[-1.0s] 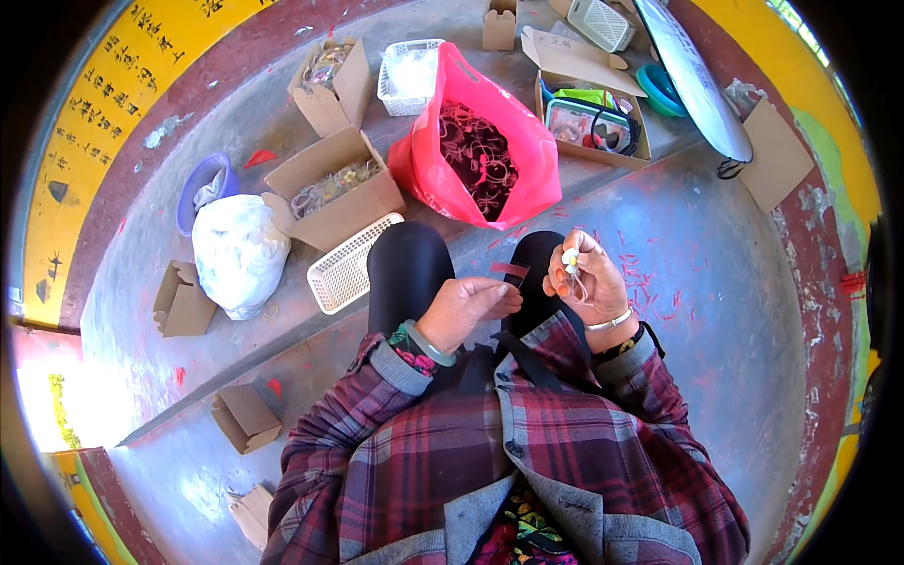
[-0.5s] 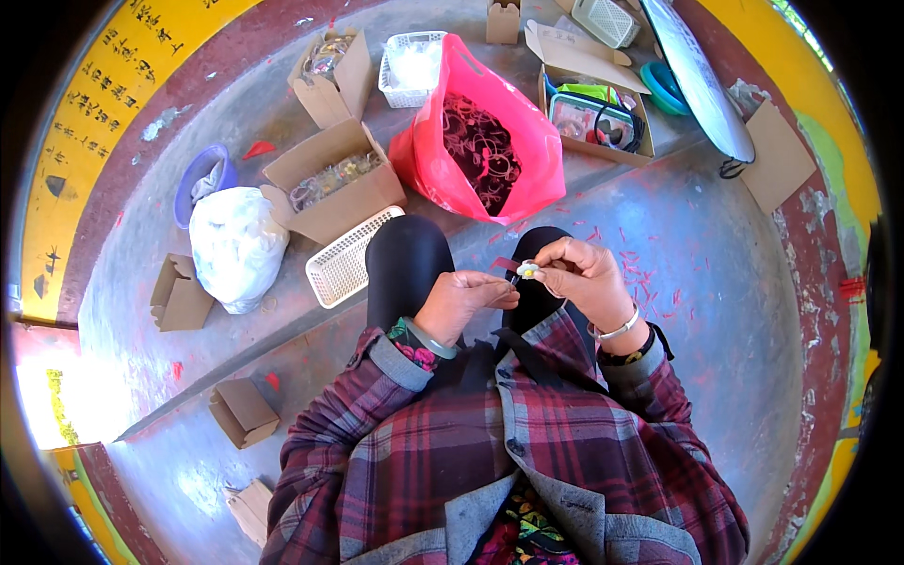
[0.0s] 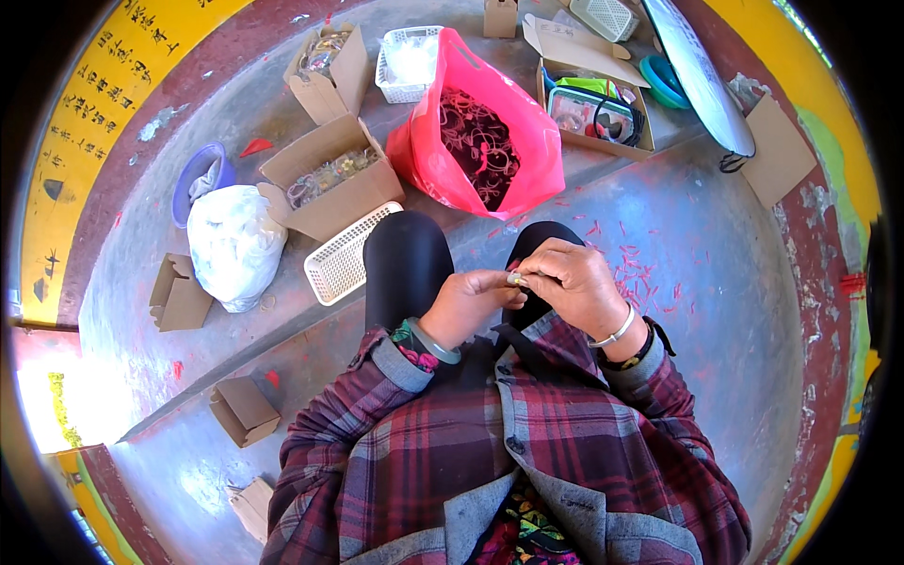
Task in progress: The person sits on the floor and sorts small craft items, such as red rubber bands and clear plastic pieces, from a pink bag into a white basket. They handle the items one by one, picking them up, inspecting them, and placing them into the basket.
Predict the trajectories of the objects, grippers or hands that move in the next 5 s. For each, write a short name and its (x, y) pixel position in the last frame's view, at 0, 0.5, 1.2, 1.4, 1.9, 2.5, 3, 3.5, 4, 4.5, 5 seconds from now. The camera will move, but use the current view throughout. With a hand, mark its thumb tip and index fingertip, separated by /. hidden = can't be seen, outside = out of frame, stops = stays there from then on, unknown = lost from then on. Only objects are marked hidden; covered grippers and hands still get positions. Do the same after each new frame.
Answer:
small clear plastic pouch with red strip: (511, 274) (513, 287) (518, 283) (515, 283) (512, 283) (506, 277) (500, 271) (502, 277) (483, 223) (441, 230) (453, 235)
cord bracelet with flower charm: (517, 280) (518, 293) (529, 286) (526, 286) (533, 280) (518, 271) (506, 264) (504, 277) (483, 226) (461, 242) (466, 248)
left hand: (514, 291)/(524, 287) (521, 303)/(531, 295) (517, 292)/(530, 282) (514, 292)/(528, 283) (521, 298)/(531, 291) (519, 299)/(529, 289) (512, 289)/(518, 271) (508, 287)/(518, 271) (466, 243)/(474, 199) (439, 219)/(458, 199) (450, 222)/(471, 209)
right hand: (527, 279)/(524, 270) (529, 288)/(528, 285) (527, 273)/(523, 263) (529, 274)/(529, 271) (526, 287)/(525, 280) (507, 280)/(502, 280) (509, 273)/(509, 271) (507, 304)/(508, 299) (518, 219)/(508, 216) (487, 272)/(474, 248) (487, 293)/(476, 257)

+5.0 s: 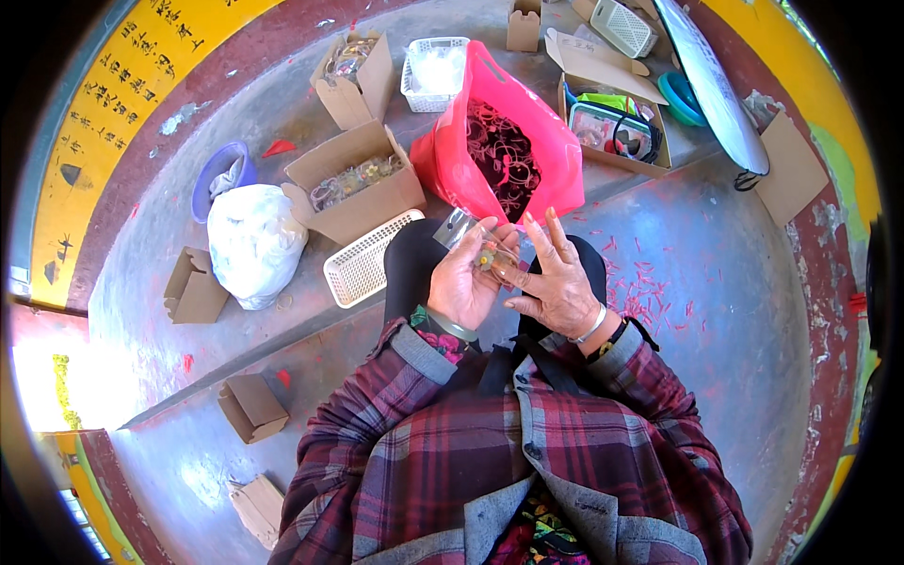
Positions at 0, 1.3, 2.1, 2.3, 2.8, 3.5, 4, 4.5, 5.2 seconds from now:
small clear plastic pouch with red strip: (476, 244) (478, 257) (483, 257) (483, 255) (475, 249) (557, 237) (537, 263) (533, 265) (540, 269)
cord bracelet with flower charm: (489, 257) (485, 266) (489, 264) (486, 259) (478, 250) (557, 236) (537, 259) (533, 261) (533, 267)
left hand: (473, 232)/(494, 220) (468, 233)/(486, 223) (489, 246)/(502, 229) (491, 244)/(504, 227) (469, 235)/(483, 217) (534, 306)/(537, 315) (525, 262)/(537, 248) (514, 260)/(533, 252) (528, 270)/(543, 263)
right hand: (507, 302)/(498, 266) (503, 318)/(487, 271) (508, 318)/(500, 268) (505, 315)/(500, 260) (521, 289)/(522, 250) (573, 234)/(575, 231) (550, 254)/(547, 250) (551, 258)/(555, 242) (549, 272)/(550, 263)

